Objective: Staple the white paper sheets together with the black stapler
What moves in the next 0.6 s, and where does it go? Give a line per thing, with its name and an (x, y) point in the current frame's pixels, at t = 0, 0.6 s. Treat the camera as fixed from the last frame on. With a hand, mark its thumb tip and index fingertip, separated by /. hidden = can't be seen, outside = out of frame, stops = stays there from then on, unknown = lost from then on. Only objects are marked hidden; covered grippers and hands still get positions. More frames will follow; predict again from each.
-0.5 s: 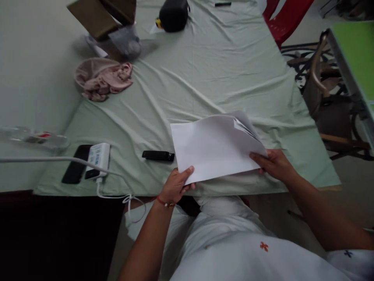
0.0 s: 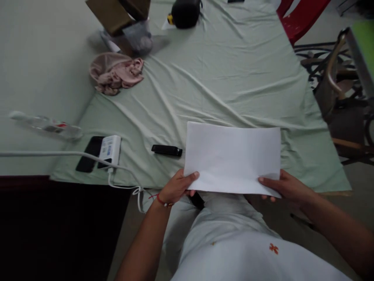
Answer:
stack of white paper sheets: (233, 158) (226, 145)
left hand: (201, 172)/(196, 183) (164, 162)/(164, 160)
right hand: (255, 179)/(260, 181) (245, 164)/(256, 167)

